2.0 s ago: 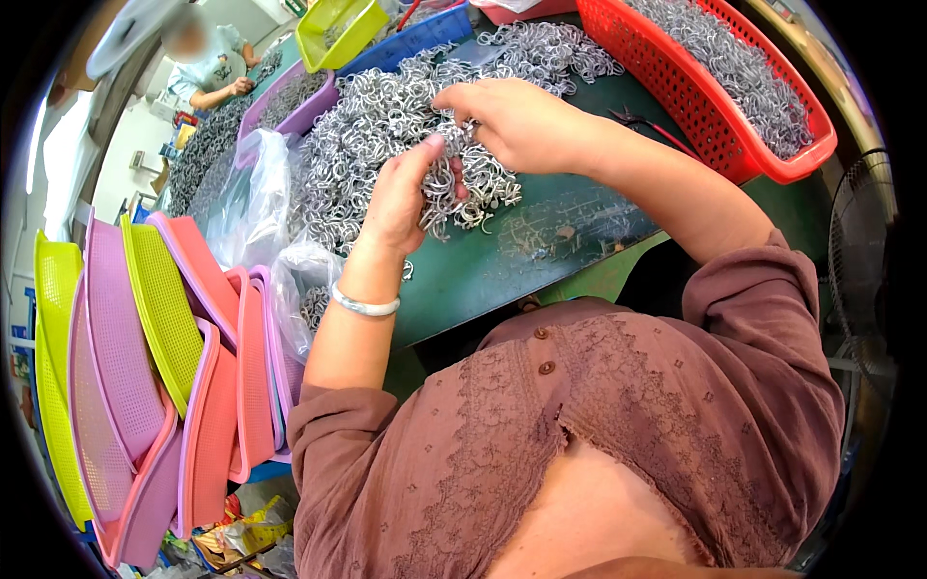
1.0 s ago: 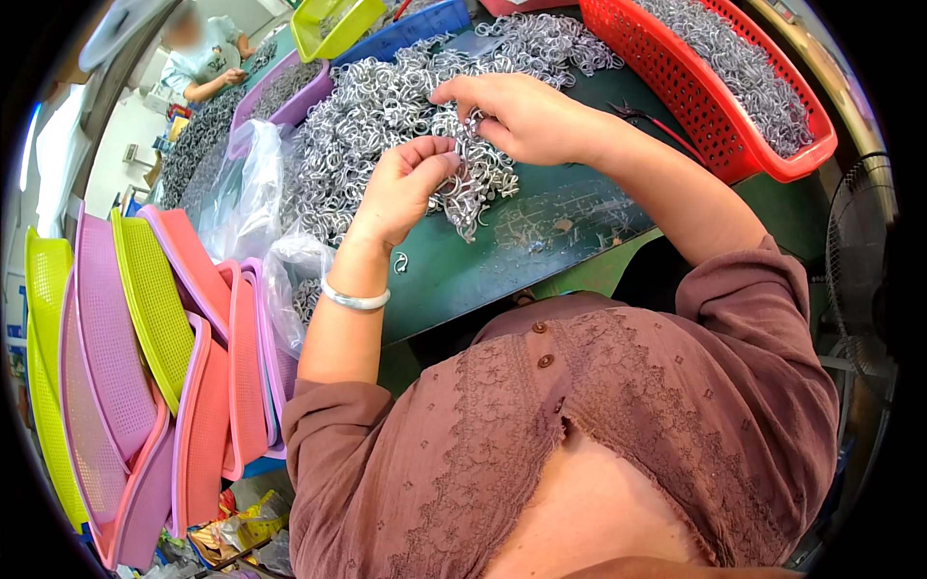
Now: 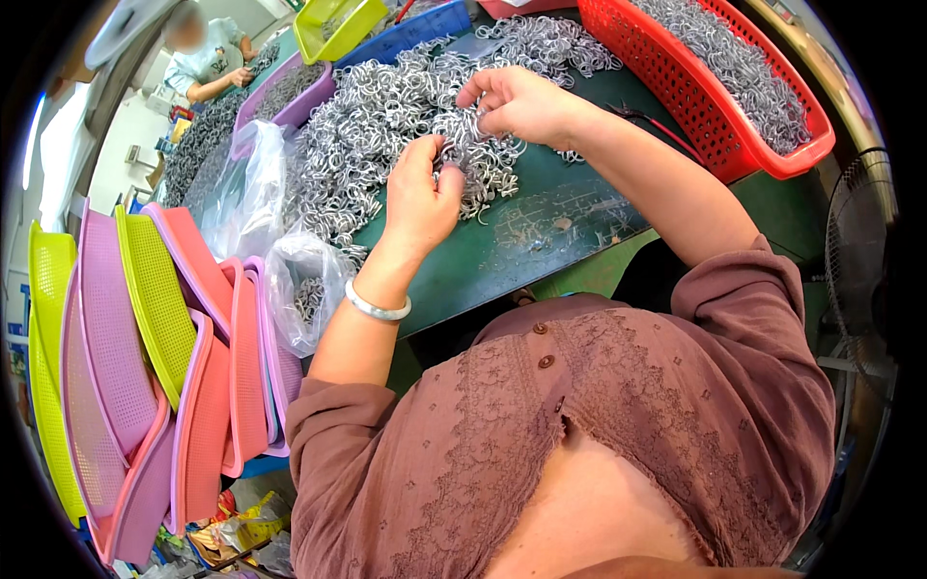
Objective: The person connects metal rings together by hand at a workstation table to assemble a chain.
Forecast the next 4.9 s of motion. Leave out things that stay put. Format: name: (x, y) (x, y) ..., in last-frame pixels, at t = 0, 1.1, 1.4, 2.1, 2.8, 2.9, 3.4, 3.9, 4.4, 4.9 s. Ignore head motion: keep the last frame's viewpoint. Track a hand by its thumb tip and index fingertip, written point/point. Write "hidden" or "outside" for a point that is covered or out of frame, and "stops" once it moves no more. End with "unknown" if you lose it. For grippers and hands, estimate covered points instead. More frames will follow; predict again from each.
bunch of linked silver metal rings: (462, 148) (463, 164) (467, 176) (465, 176) (473, 176) (475, 176) (468, 165) (470, 175) (461, 167) (474, 156)
left hand: (448, 164)/(445, 145) (454, 168)/(447, 158) (454, 171)/(452, 175) (451, 162)/(457, 169) (469, 172)/(466, 176) (468, 169)/(460, 179) (468, 171)/(470, 150) (450, 165)/(472, 155) (463, 177)/(455, 146) (453, 167)/(454, 151)
right hand: (480, 130)/(459, 109) (479, 140)/(442, 117) (483, 157)/(456, 126) (476, 153)/(471, 137) (478, 149)/(476, 142) (478, 148)/(474, 143) (473, 137)/(466, 132) (482, 151)/(463, 136) (473, 155)/(461, 149) (479, 137)/(467, 135)

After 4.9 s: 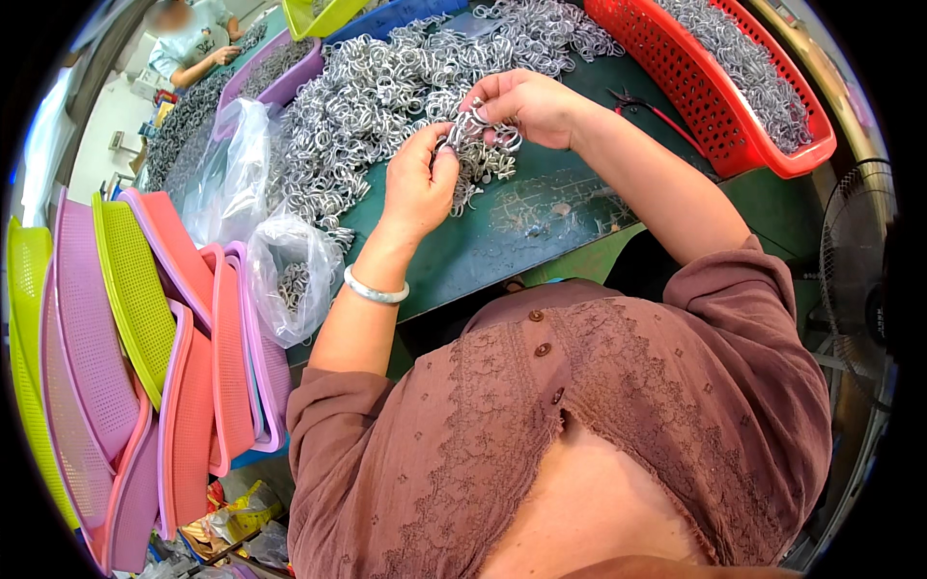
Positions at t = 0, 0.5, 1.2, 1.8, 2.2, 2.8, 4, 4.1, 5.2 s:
bunch of linked silver metal rings: (471, 136) (472, 146) (472, 152) (468, 151) (478, 151) (479, 153) stops
left hand: (449, 147)/(450, 130) (453, 148)/(449, 147) (448, 156)/(448, 137) (464, 162)/(453, 142) (467, 166)/(460, 143) (480, 163)/(464, 146) (476, 169)/(467, 148) stops
right hand: (477, 117)/(464, 114) (477, 134)/(458, 127) (483, 140)/(469, 127) (475, 140)/(464, 129) (486, 140)/(470, 131) (493, 139)/(468, 137) (497, 145)/(480, 134) (495, 147)/(480, 135) (502, 150)/(493, 126)

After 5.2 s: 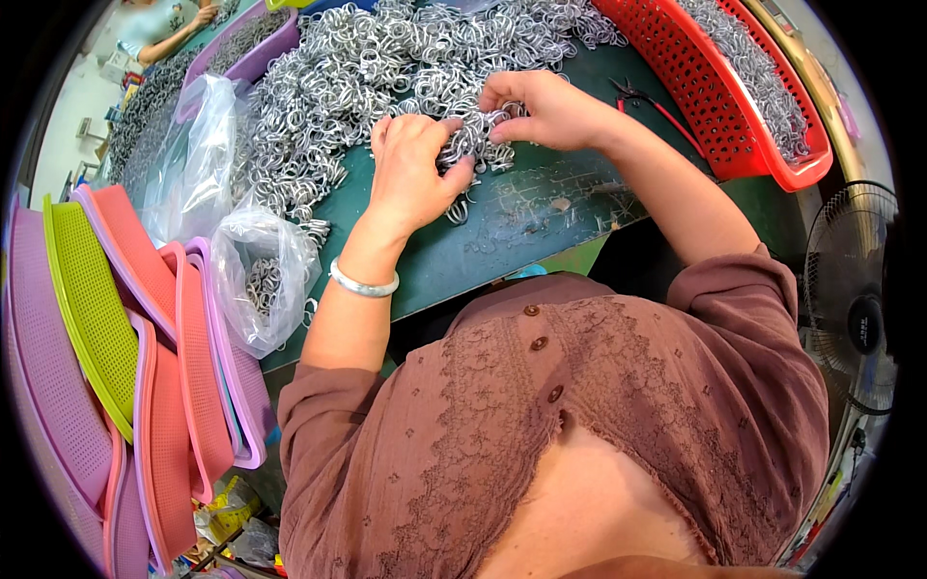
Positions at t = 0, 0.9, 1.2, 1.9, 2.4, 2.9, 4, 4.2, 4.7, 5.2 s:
bunch of linked silver metal rings: (478, 139) (466, 136) (463, 135) (482, 129) (485, 126) (522, 126) (538, 137) (535, 141) stops
left hand: (462, 156)/(455, 131) (444, 139)/(438, 129) (437, 134)/(431, 125) (416, 140)/(406, 126) (474, 146)/(465, 127) (496, 147)/(496, 112) (497, 140)/(505, 117) (495, 138)/(502, 122) (493, 140)/(498, 124) (498, 155)/(504, 123)
right hand: (497, 136)/(487, 109) (492, 132)/(480, 113) (494, 135)/(486, 125) (499, 129)/(492, 112) (492, 143)/(474, 120) (530, 143)/(524, 114) (554, 151)/(548, 115) stops

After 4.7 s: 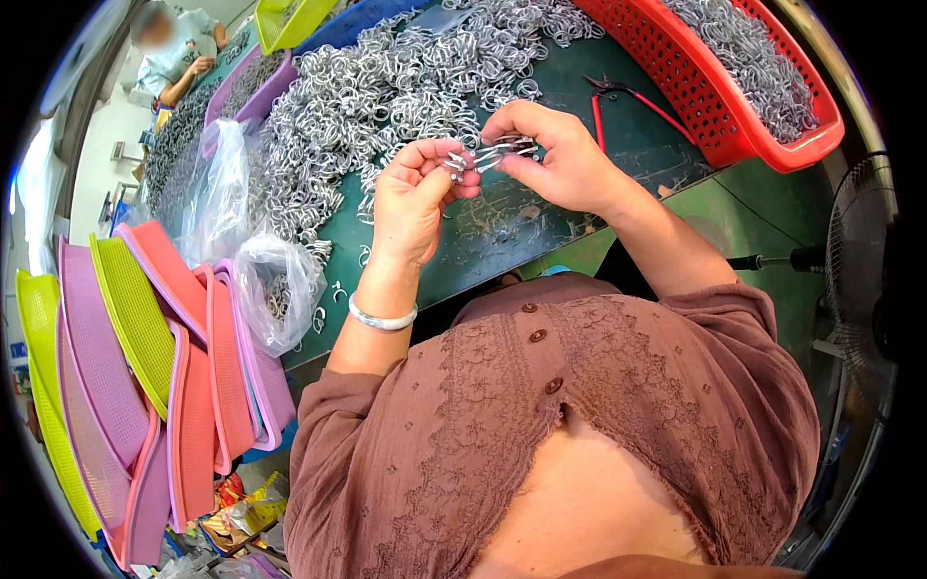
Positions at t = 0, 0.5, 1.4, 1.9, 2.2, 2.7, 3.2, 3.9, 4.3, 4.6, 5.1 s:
bunch of linked silver metal rings: (485, 156) (485, 157) (489, 156) (488, 157) (482, 155) (483, 160) (479, 160) (472, 160) stops
left hand: (450, 160)/(456, 144) (456, 174)/(460, 143) (479, 168)/(469, 153) (477, 169)/(467, 158) (471, 170)/(462, 158) (463, 170)/(464, 146) (463, 159)/(471, 155) (457, 167)/(450, 154) (448, 171)/(442, 152) stops
right hand: (504, 160)/(494, 134) (502, 159)/(494, 132) (491, 167)/(481, 142) (490, 171)/(475, 140) (491, 170)/(478, 136) (491, 165)/(476, 126) (489, 175)/(473, 122) (493, 170)/(479, 138) (485, 178)/(478, 142) (486, 178)/(477, 145) (488, 164)/(481, 137)

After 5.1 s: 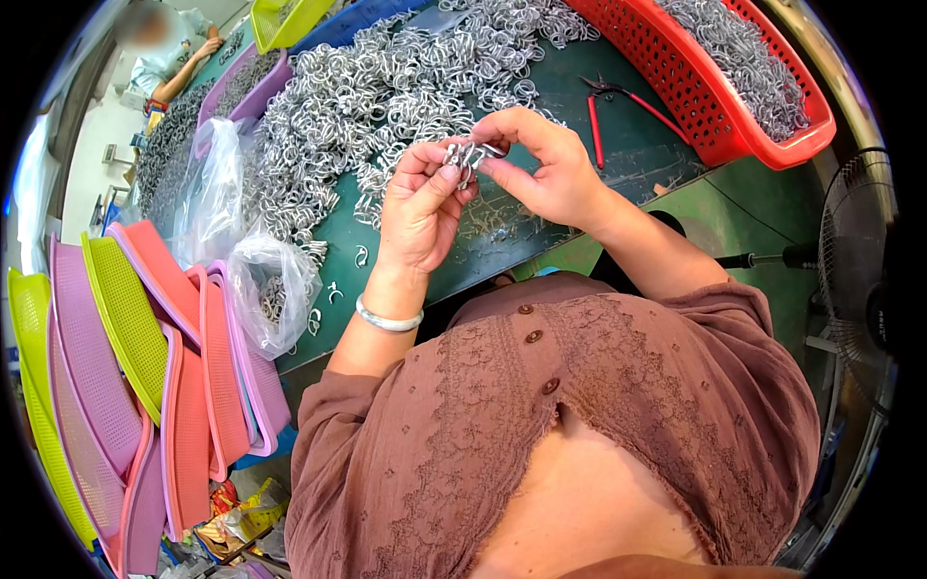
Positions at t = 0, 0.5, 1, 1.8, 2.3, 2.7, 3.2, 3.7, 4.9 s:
bunch of linked silver metal rings: (468, 159) (468, 159) (463, 165) (464, 178) (461, 176) (462, 178) (462, 179) (468, 183) (467, 193)
left hand: (447, 167)/(442, 156) (450, 167)/(445, 156) (436, 159)/(445, 154) (432, 151)/(471, 149) (447, 174)/(464, 151) (452, 176)/(474, 137) (450, 175)/(480, 136) (448, 171)/(481, 138) (447, 180)/(480, 177)
right hand: (488, 162)/(482, 134) (489, 159)/(482, 125) (490, 165)/(477, 122) (482, 171)/(467, 123) (484, 165)/(470, 114) (484, 175)/(466, 119) (482, 178)/(464, 124) (479, 181)/(464, 128) (479, 160)/(457, 115)

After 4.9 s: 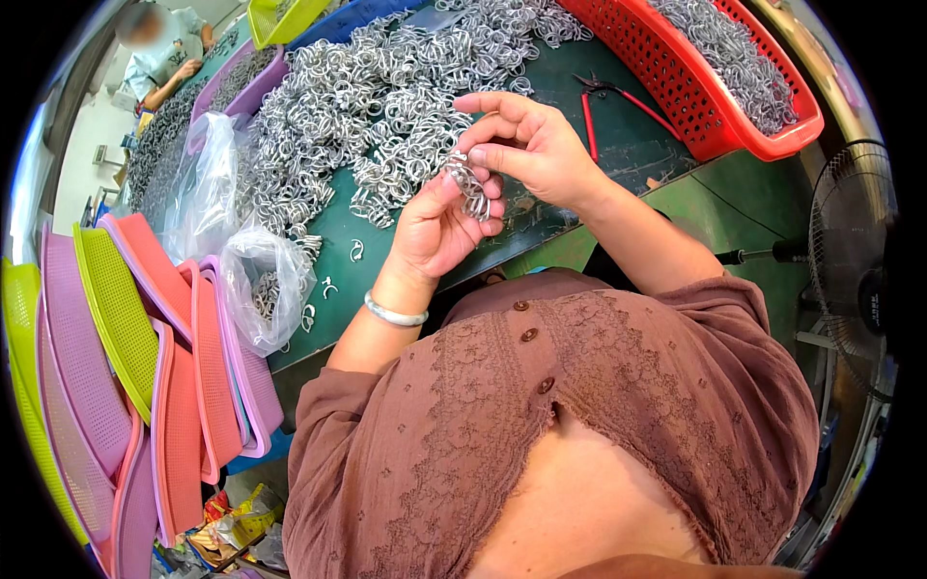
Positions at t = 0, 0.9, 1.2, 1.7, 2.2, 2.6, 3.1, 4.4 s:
bunch of linked silver metal rings: (466, 184) (464, 187) (465, 188) (465, 180) (462, 176) (463, 180) (472, 186) (464, 153)
left hand: (446, 171)/(478, 169) (433, 162)/(486, 176) (423, 156)/(488, 171) (459, 168)/(477, 159) (459, 167)/(474, 162) (462, 170)/(478, 167) (468, 177)/(484, 175) (461, 152)/(476, 148)
right hand: (478, 151)/(457, 107) (475, 154)/(454, 109) (479, 152)/(460, 107) (482, 140)/(467, 96) (491, 137)/(469, 102) (498, 124)/(453, 105) (489, 151)/(442, 135) (474, 122)/(445, 99)

